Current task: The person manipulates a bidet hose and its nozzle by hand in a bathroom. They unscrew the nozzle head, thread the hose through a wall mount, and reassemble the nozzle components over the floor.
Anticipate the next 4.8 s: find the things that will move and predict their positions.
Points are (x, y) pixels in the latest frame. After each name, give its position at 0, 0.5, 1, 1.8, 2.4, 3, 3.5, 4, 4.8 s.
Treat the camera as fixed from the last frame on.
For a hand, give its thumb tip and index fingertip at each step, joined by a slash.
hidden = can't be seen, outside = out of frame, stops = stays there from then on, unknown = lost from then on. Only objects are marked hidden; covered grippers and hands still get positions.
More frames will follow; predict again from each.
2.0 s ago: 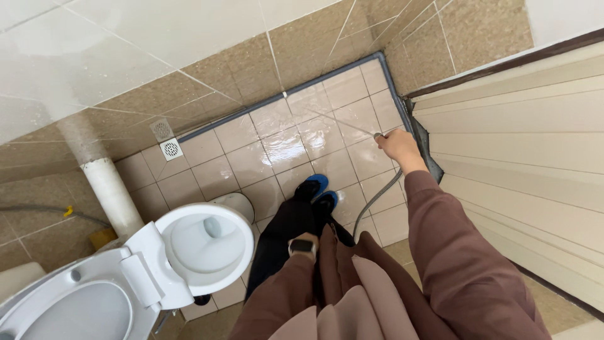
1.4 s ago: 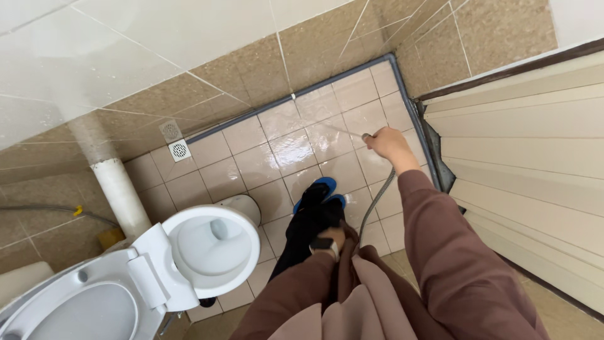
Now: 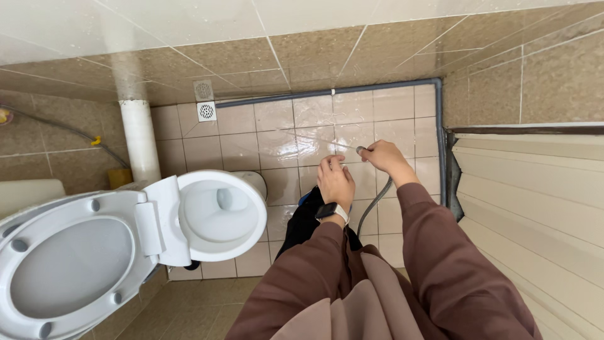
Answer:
flexible metal bidet hose with nozzle: (379, 195) (383, 194) (378, 191) (378, 192) (375, 190) (392, 192) (429, 234) (395, 280) (329, 325)
left hand: (346, 169)/(343, 158) (342, 169)/(339, 158) (342, 171)/(338, 160) (340, 171)/(337, 160) (336, 168)/(329, 155) (349, 150)/(341, 132) (418, 177)/(424, 160) (456, 222)/(471, 213) (465, 271)/(473, 277)
right hand: (360, 152)/(365, 160) (367, 147)/(372, 155) (360, 139)/(365, 145) (359, 143)/(364, 151) (347, 146)/(354, 155) (383, 140)/(391, 148) (467, 190)/(467, 200) (445, 278)/(438, 284) (358, 307)/(344, 302)

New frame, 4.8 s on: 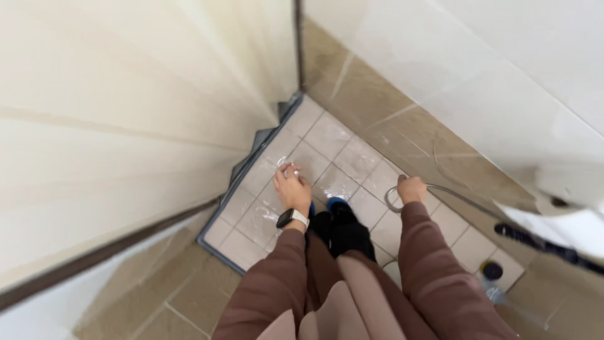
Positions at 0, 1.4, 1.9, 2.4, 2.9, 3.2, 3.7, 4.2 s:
flexible metal bidet hose with nozzle: (439, 188) (411, 225) (396, 201) (387, 231) (385, 231) (390, 234) (402, 253) (405, 250)
left hand: (300, 178)/(299, 169) (360, 205)/(364, 203) (345, 205)/(351, 205) (330, 242)/(335, 240) (331, 252)/(335, 251) (343, 272)/(353, 272) (348, 339)/outside outside
right hand: (402, 175)/(409, 184) (381, 250)/(370, 243) (329, 249)/(326, 244) (302, 274)/(300, 268) (310, 291)/(308, 282) (313, 304)/(313, 294) (311, 323)/(312, 313) (300, 301)/(298, 294)

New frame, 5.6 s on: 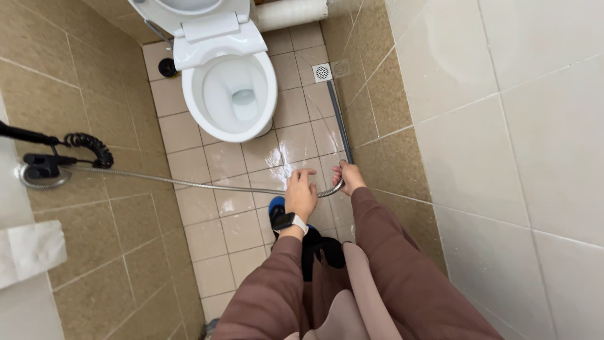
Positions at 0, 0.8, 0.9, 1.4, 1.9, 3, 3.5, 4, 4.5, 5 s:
flexible metal bidet hose with nozzle: (212, 187) (200, 169) (201, 175) (202, 155) (202, 155) (200, 159) (201, 148) (195, 155) (196, 142) (190, 158)
left hand: (314, 185)/(314, 172) (281, 169)/(280, 157) (281, 165)/(280, 155) (298, 125)/(296, 125) (301, 121)/(301, 124) (293, 129)/(293, 133) (291, 130)/(291, 135) (285, 121)/(286, 125) (284, 116)/(284, 123) (284, 113)/(285, 120)
right hand: (341, 160)/(334, 168) (308, 139)/(301, 148) (306, 133)/(298, 142) (310, 100)/(303, 112) (314, 100)/(307, 112) (311, 107)/(303, 119) (310, 106)/(302, 119) (302, 94)/(295, 109) (300, 91)/(296, 106) (298, 85)/(295, 101)

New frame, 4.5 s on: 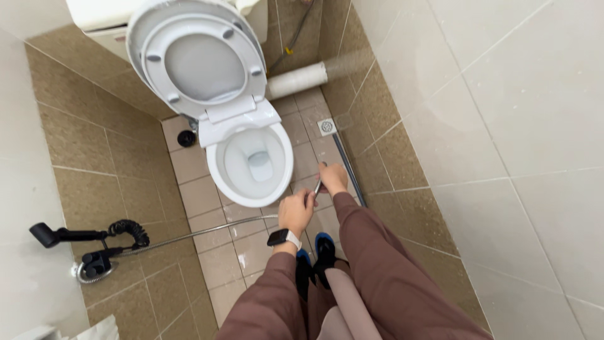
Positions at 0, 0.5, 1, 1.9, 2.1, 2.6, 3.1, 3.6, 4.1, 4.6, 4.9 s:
flexible metal bidet hose with nozzle: (234, 223) (230, 240) (231, 227) (232, 231) (233, 231) (234, 234) (240, 240) (242, 234) (244, 238) (240, 235) (237, 238)
left hand: (313, 193)/(313, 198) (313, 191)/(314, 195) (315, 190)/(315, 195) (314, 198)/(313, 203) (314, 198)/(313, 203) (318, 211)/(316, 217) (327, 215)/(326, 219) (339, 214)/(338, 219) (341, 214)/(340, 219) (338, 217)/(336, 221) (331, 216)/(331, 220)
right hand: (320, 163)/(318, 176) (318, 159)/(316, 172) (324, 158)/(321, 173) (321, 168)/(319, 180) (323, 168)/(321, 182) (322, 184)/(322, 196) (333, 188)/(332, 201) (349, 190)/(348, 204) (350, 191)/(347, 203) (344, 195)/(343, 207) (328, 194)/(327, 203)

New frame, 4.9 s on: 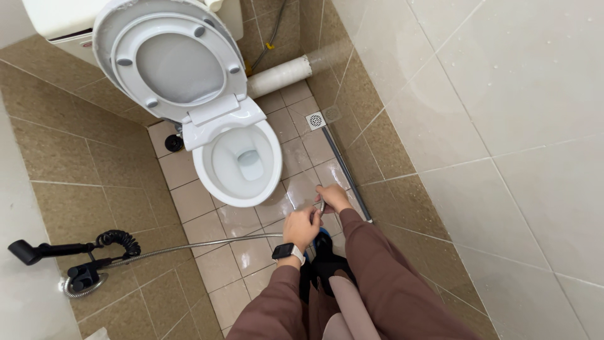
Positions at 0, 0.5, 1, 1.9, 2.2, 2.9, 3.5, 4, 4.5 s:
flexible metal bidet hose with nozzle: (226, 240) (225, 234) (227, 232) (231, 223) (226, 222) (231, 230) (227, 220) (230, 231) (223, 208)
left hand: (319, 211)/(319, 215) (315, 196)/(314, 200) (315, 187)/(315, 192) (311, 158)/(312, 164) (307, 132)/(308, 139) (310, 132)/(311, 134) (314, 139)/(315, 140) (322, 140)/(323, 143) (311, 146)/(306, 146)
right hand: (317, 188)/(317, 198) (313, 171)/(313, 181) (310, 160)/(310, 173) (308, 130)/(307, 142) (305, 102)/(303, 116) (303, 92)/(302, 106) (316, 90)/(314, 109) (327, 102)/(325, 117) (312, 111)/(308, 123)

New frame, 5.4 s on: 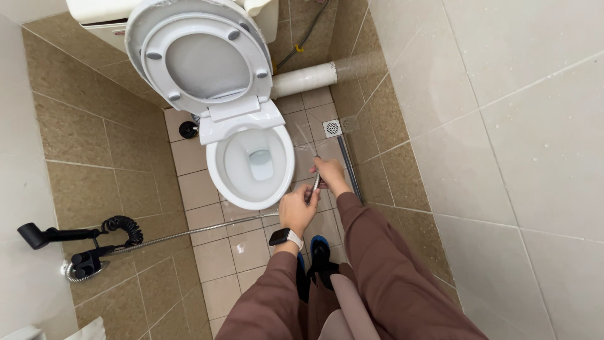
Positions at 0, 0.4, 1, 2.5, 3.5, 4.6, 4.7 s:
flexible metal bidet hose with nozzle: (229, 223) (228, 222) (229, 223) (241, 219) (173, 266) (194, 247) (198, 248)
left hand: (318, 190)/(314, 191) (316, 191)/(313, 192) (315, 194)/(311, 195) (107, 277)/(75, 287) (123, 250)/(129, 256) (248, 227)/(253, 233) (262, 229)/(261, 234)
right hand: (315, 159)/(313, 170) (314, 161)/(311, 172) (315, 164)/(311, 175) (325, 170)/(324, 179) (152, 237)/(165, 244) (253, 206)/(256, 216) (270, 205)/(270, 216)

